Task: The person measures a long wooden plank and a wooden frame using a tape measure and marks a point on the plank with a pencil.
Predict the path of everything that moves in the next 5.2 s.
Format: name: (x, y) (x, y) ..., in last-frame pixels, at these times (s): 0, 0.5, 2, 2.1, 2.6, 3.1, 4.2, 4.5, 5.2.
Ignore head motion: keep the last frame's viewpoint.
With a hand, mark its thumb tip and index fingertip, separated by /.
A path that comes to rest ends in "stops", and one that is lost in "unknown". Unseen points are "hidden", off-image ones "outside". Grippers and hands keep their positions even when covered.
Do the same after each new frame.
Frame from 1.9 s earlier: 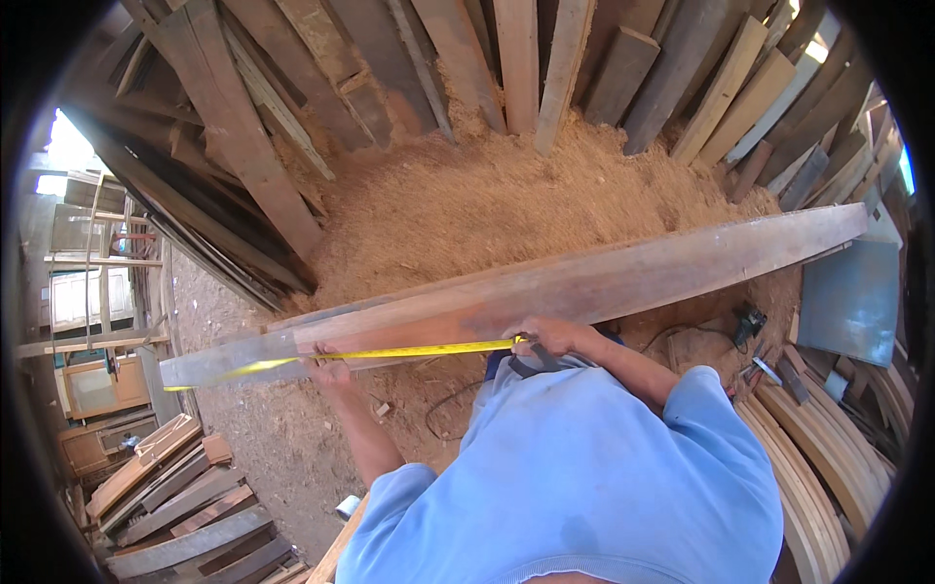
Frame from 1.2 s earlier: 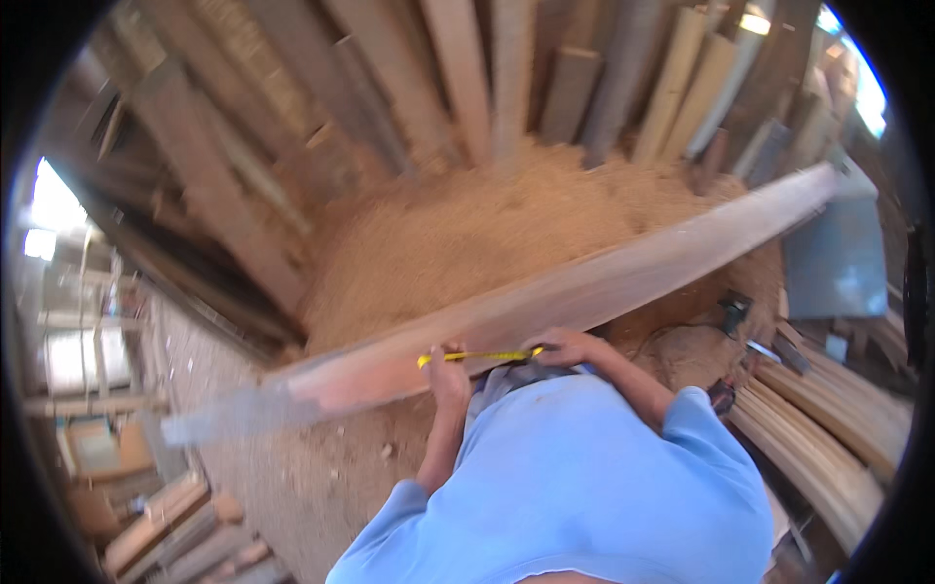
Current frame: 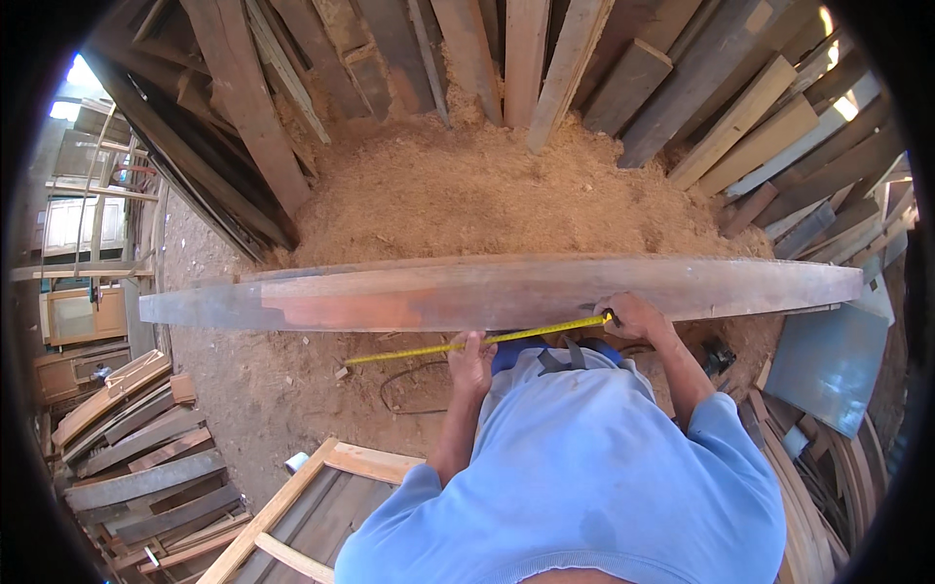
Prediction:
yellow tape measure: (606, 315) (594, 300) (577, 312) (600, 309) (678, 309) (642, 314) (439, 292) (433, 287) (433, 286)
left hand: (473, 333)/(471, 332) (597, 300)/(587, 285) (583, 324)/(583, 317) (615, 321)/(613, 316) (700, 310)/(694, 310) (657, 322)/(657, 303) (448, 309)/(457, 280) (441, 304)/(448, 274) (441, 302)/(447, 273)
right hand: (611, 325)/(600, 315) (591, 292)/(588, 290) (752, 298)/(747, 300) (741, 298)/(734, 301) (747, 294)/(740, 297) (719, 305)/(710, 309) (654, 302)/(670, 292) stops

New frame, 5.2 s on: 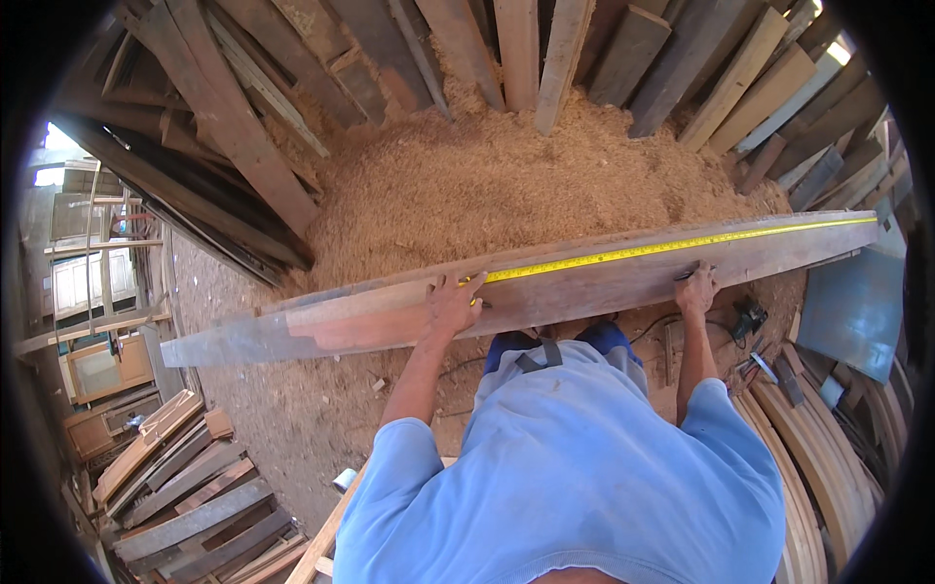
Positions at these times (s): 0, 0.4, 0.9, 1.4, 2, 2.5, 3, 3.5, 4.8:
yellow tape measure: (469, 289) (468, 289) (470, 288) (469, 287) (468, 287) (469, 288) (474, 299) (566, 307) (642, 313)
long wooden plank with orange and grey patches: (529, 286) (529, 286) (529, 286) (529, 286) (529, 286) (529, 286) (529, 286) (529, 286) (663, 277)
left hand: (479, 304)/(481, 274) (478, 304)/(481, 275) (479, 304)/(482, 275) (478, 304)/(482, 275) (478, 304)/(481, 274) (478, 305)/(482, 275) (488, 309)/(488, 277) (578, 322)/(583, 300) (531, 280)/(520, 244)
right hand: (685, 276)/(701, 262) (684, 277)/(701, 261) (685, 278)/(699, 263) (686, 278)/(700, 262) (685, 277)/(699, 263) (683, 276)/(698, 261) (692, 254)/(694, 262) (727, 261)/(724, 261) (649, 291)/(646, 295)

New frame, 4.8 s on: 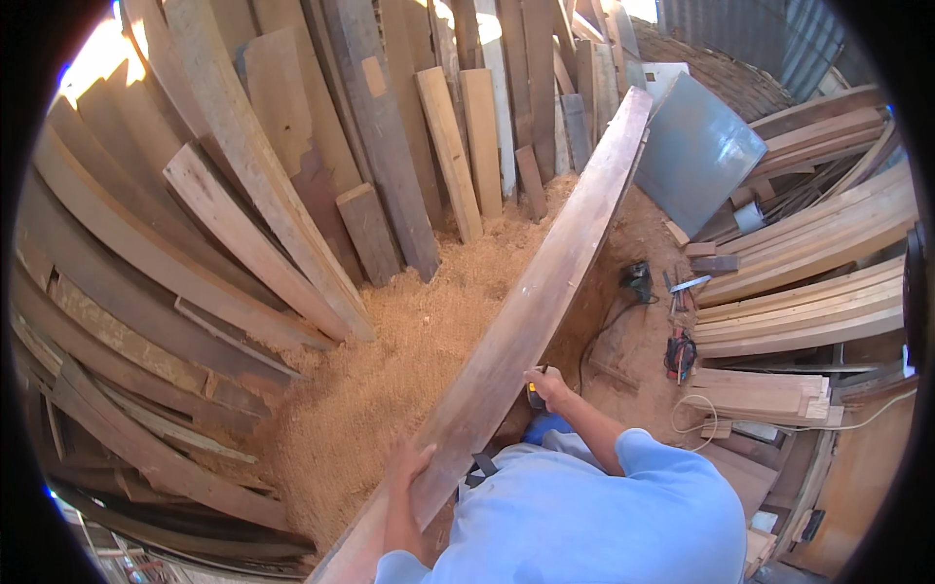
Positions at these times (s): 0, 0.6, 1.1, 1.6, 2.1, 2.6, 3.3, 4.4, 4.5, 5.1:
yellow tape measure: (535, 393) (528, 390) (542, 392) (529, 386) (535, 388) (486, 422) (525, 427) stops
long wooden plank with orange and grey patches: (494, 377) (491, 367) (503, 387) (487, 371) (482, 380) (464, 412) stops
left hand: (435, 453)/(411, 436) (424, 498)/(404, 494) (440, 508)/(424, 505) (407, 465)/(397, 470) (414, 460)/(403, 461) (478, 422)/(481, 422) (457, 386)/(454, 387) stops
right hand: (524, 376)/(525, 379) (521, 373)/(528, 376) (534, 372)/(533, 376) (523, 368)/(524, 374) (526, 371)/(528, 373) (481, 430)/(481, 411) (519, 437)/(523, 411) stops

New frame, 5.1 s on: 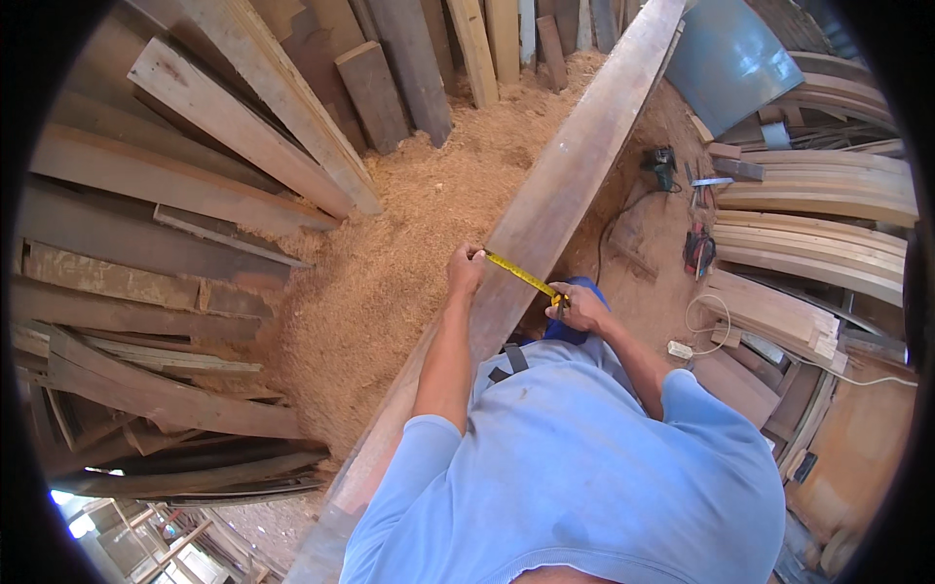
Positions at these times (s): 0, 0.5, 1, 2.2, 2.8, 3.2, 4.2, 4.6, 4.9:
yellow tape measure: (560, 302) (557, 299) (558, 300) (554, 301) (523, 260) (524, 242) (517, 243) (523, 241) (523, 235)
left hand: (481, 253)/(479, 253) (480, 252)/(478, 253) (476, 253)/(473, 253) (471, 251)/(468, 252) (462, 326)/(441, 307) (465, 356)/(435, 352) outside/(740, 579) (516, 407)/(502, 397) (616, 404)/(555, 387)
right hand: (550, 313)/(554, 287) (549, 311)/(552, 286) (551, 312)/(553, 289) (549, 311)/(552, 285) (525, 268)/(529, 249) (522, 254)/(516, 231) stops

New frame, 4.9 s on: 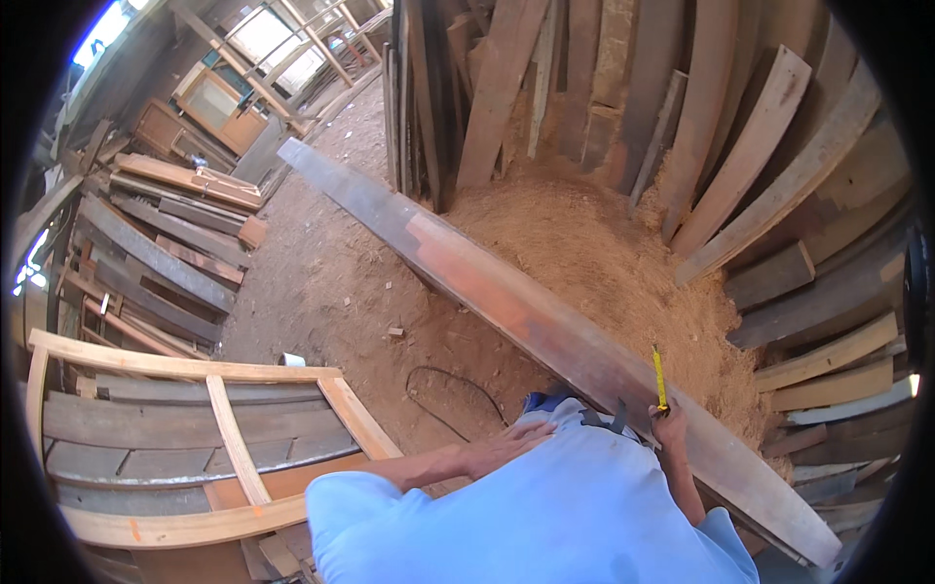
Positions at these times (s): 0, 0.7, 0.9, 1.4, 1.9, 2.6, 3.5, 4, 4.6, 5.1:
yellow tape measure: (662, 410) (657, 408) (657, 411) (657, 411) (659, 408) (658, 409) (601, 362) (537, 330) (459, 306) (435, 279)
left hand: (521, 488)/(550, 434) (518, 476)/(551, 434) (515, 475)/(551, 434) (517, 476)/(550, 435) (521, 484)/(555, 441) (502, 483)/(529, 442) (422, 427)/(439, 398) (405, 424)/(423, 385) (440, 300)/(438, 300) (384, 257)/(386, 262)
right hand: (651, 407)/(663, 401) (647, 407)/(661, 403) (649, 408)/(664, 401) (648, 408)/(663, 402) (648, 407)/(663, 399) (650, 405)/(666, 399) (592, 363)/(614, 350) (528, 330)/(544, 315) (450, 312)/(451, 303) (424, 286)/(426, 277)

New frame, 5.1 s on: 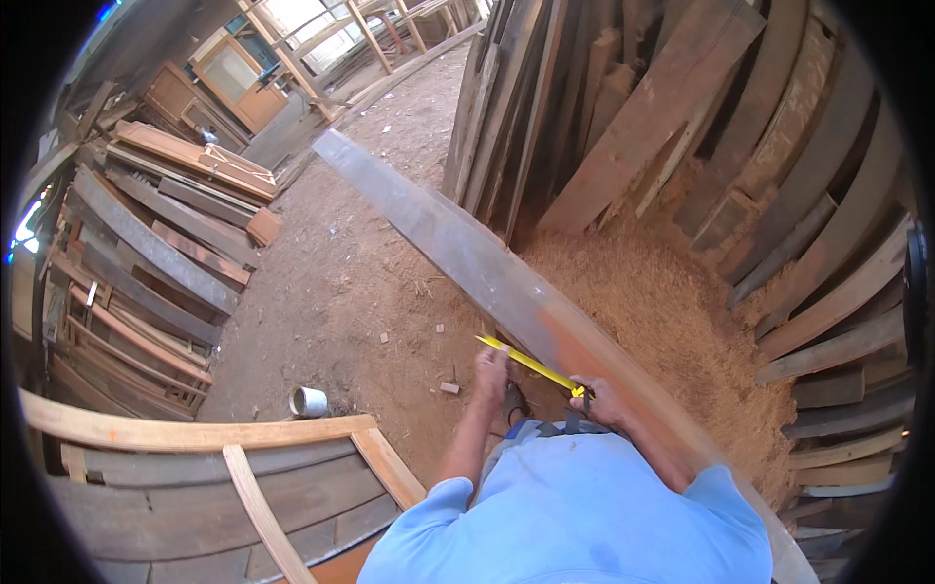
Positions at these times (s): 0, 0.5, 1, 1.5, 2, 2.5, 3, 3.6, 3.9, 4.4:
yellow tape measure: (581, 393) (560, 376) (560, 354) (587, 364) (503, 283) (413, 307) (335, 405) (282, 414) (335, 370) (489, 309)
left hand: (506, 345)/(508, 353) (435, 280)/(436, 288) (498, 298)/(504, 307) (447, 255)/(453, 261) (461, 278)/(458, 257) (402, 392)/(396, 390) (247, 439)/(245, 439) (197, 418)/(203, 421) (126, 436)/(164, 433) (137, 383)/(194, 386)
right hand: (573, 405)/(568, 388) (554, 383)/(555, 369) (550, 358)/(552, 341) (580, 372)/(579, 359) (497, 287)/(497, 278) (407, 308)/(405, 304) (337, 409)/(330, 408) (279, 420)/(277, 415) (327, 376)/(333, 369) (478, 314)/(489, 301)

